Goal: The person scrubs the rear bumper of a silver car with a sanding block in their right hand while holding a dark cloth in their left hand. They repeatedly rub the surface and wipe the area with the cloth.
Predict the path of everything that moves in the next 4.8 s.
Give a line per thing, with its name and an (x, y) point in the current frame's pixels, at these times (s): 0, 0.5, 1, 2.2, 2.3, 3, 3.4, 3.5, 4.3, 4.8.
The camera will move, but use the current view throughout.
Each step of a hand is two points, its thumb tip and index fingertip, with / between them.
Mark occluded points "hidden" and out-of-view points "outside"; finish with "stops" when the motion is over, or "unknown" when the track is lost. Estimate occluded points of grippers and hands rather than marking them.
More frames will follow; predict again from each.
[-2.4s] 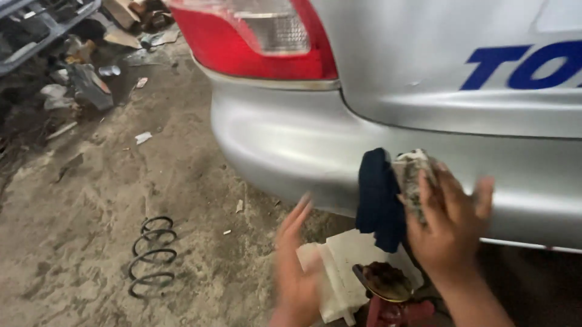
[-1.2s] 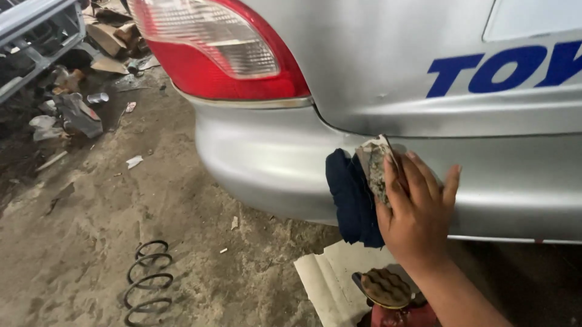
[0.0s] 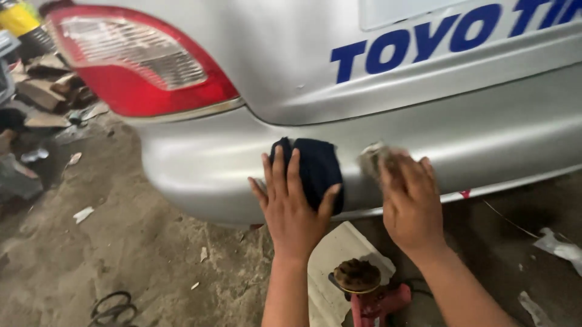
dark navy cloth: (309, 174) (382, 158) (326, 170) (431, 152) (415, 162) (337, 174) (336, 173) (335, 172) (347, 160) (421, 154)
worn mottled sanding block: (378, 163) (440, 148) (403, 154) (486, 139) (484, 141) (433, 156) (419, 161) (433, 155) (460, 140) (481, 141)
left hand: (338, 186)/(297, 151) (395, 173)/(395, 144) (350, 183)/(323, 154) (436, 178)/(445, 139) (418, 181)/(426, 144) (356, 191)/(337, 161) (356, 189)/(338, 159) (356, 189)/(338, 159) (372, 173)/(349, 146) (420, 181)/(427, 140)
right hand: (387, 186)/(380, 162) (440, 177)/(437, 151) (417, 181)/(412, 146) (473, 164)/(483, 138) (471, 167)/(482, 138) (430, 183)/(427, 156) (416, 172)/(417, 148) (425, 166)/(430, 142) (448, 152)/(458, 130) (463, 150)/(475, 129)

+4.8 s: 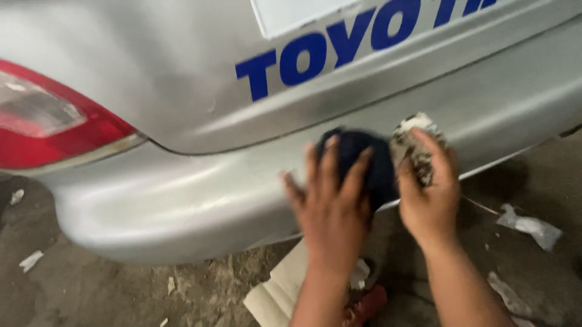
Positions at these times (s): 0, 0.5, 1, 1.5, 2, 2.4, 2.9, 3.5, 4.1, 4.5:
dark navy cloth: (359, 166) (222, 210) (249, 210) (252, 209) (254, 209) (254, 210) (254, 207) (286, 196) (279, 194) (279, 195)
worn mottled sanding block: (418, 147) (318, 190) (340, 174) (343, 173) (358, 166) (354, 170) (359, 169) (385, 158) (375, 168) (377, 169)
left hand: (363, 195)/(362, 152) (247, 213)/(192, 195) (298, 211)/(225, 199) (300, 210)/(226, 199) (302, 209)/(227, 198) (304, 207)/(227, 198) (306, 207)/(232, 194) (318, 201)/(281, 172) (312, 217)/(272, 174) (313, 217)/(274, 174)
right hand: (402, 158)/(411, 134) (315, 199)/(313, 176) (331, 191)/(335, 161) (334, 189)/(338, 156) (351, 181)/(357, 148) (349, 188)/(350, 155) (353, 192)/(351, 156) (377, 178)/(381, 144) (370, 192)/(366, 154) (374, 193)/(370, 155)

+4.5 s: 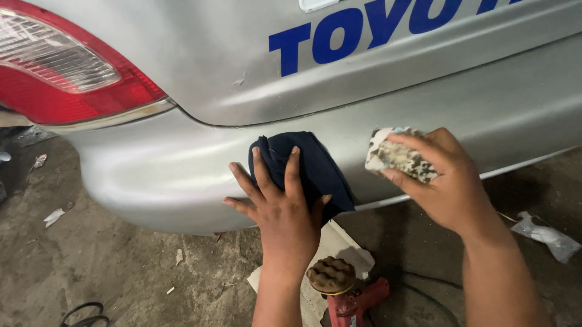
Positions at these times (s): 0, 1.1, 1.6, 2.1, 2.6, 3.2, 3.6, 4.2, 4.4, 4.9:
dark navy cloth: (299, 173) (376, 158) (277, 178) (279, 179) (280, 179) (280, 179) (280, 179) (280, 178) (280, 178) (350, 164)
worn mottled sanding block: (401, 154) (426, 144) (402, 155) (388, 160) (388, 159) (376, 171) (370, 169) (366, 166) (360, 172) (391, 150)
left hand: (330, 198)/(296, 151) (379, 187)/(394, 151) (314, 198)/(264, 159) (318, 197)/(265, 158) (320, 197)/(265, 156) (318, 196)/(266, 156) (319, 196)/(265, 155) (320, 195)/(266, 155) (320, 195)/(266, 155) (361, 191)/(361, 154)
right hand: (395, 179)/(396, 139) (413, 164)/(419, 128) (393, 177)/(397, 140) (378, 184)/(379, 146) (380, 188)/(379, 154) (371, 191)/(369, 156) (365, 190)/(365, 155) (359, 189)/(359, 155) (355, 192)/(356, 160) (384, 171)/(389, 138)

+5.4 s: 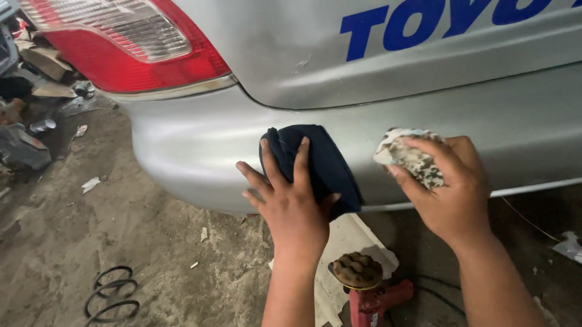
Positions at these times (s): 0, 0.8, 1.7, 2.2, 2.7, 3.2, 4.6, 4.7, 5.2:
dark navy cloth: (310, 168) (312, 168) (311, 168) (312, 168) (311, 167) (422, 151) (329, 166) stops
worn mottled sanding block: (410, 156) (397, 171) (403, 166) (413, 157) (438, 146) (484, 140) (465, 143) (474, 144) (461, 147)
left hand: (337, 197)/(304, 141) (342, 194)/(304, 139) (342, 194)/(304, 140) (343, 194)/(303, 139) (346, 193)/(304, 139) (434, 175)/(438, 130) (366, 190)/(318, 142) stops
right hand: (400, 172)/(413, 143) (392, 190)/(397, 160) (398, 187)/(399, 154) (403, 176)/(412, 144) (424, 168)/(441, 139) (464, 156)/(486, 130) (450, 161)/(473, 133) (455, 163)/(476, 134) (444, 162)/(461, 139)

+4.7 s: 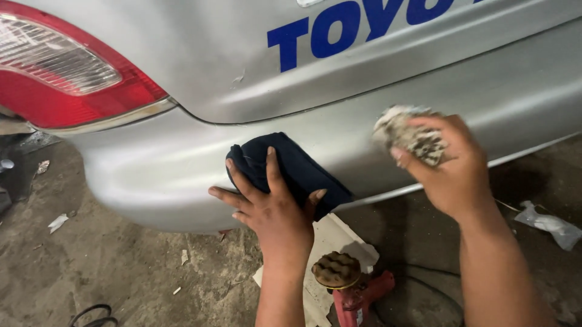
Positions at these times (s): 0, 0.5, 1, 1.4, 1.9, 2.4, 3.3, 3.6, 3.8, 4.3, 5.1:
dark navy cloth: (285, 174) (283, 173) (285, 171) (283, 171) (324, 161) (340, 157) (254, 189) (254, 188) (254, 188) (255, 188) (309, 171)
worn mottled sanding block: (410, 135) (398, 140) (356, 159) (377, 141) (422, 129) (429, 120) (316, 172) (315, 170) (325, 165) (329, 168) (387, 146)
left hand: (324, 192)/(269, 152) (324, 193)/(268, 151) (326, 191)/(269, 151) (327, 191)/(268, 150) (364, 188)/(325, 132) (364, 194)/(342, 135) (296, 200)/(235, 167) (298, 201)/(234, 166) (300, 202)/(233, 167) (300, 201)/(234, 166) (333, 197)/(302, 149)
right hand: (397, 155)/(410, 127) (386, 156)/(396, 133) (349, 167)/(360, 146) (362, 162)/(376, 135) (409, 150)/(424, 123) (411, 135)/(435, 116) (308, 185)/(320, 155) (311, 182)/(320, 154) (317, 179)/(329, 152) (326, 182)/(335, 152) (369, 160)/(393, 134)

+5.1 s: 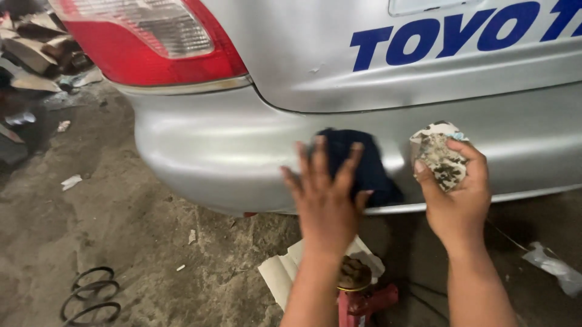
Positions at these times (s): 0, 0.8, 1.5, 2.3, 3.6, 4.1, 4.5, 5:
dark navy cloth: (356, 167) (311, 171) (311, 172) (345, 163) (380, 159) (444, 152) (464, 144) (397, 116)
worn mottled sanding block: (440, 155) (387, 165) (427, 158) (437, 161) (466, 154) (542, 148) (535, 147) (475, 57)
left hand: (372, 196)/(358, 144) (340, 185)/(301, 145) (341, 186)/(301, 145) (378, 179)/(340, 138) (413, 180)/(382, 134) (466, 183)/(460, 128) (479, 175)/(478, 122) (409, 113)/(391, 104)
right hand: (420, 165)/(447, 145) (376, 178)/(397, 152) (400, 171)/(431, 150) (419, 174)/(441, 152) (450, 168)/(474, 144) (516, 154)/(552, 142) (513, 156)/(548, 140) (459, 71)/(500, 36)

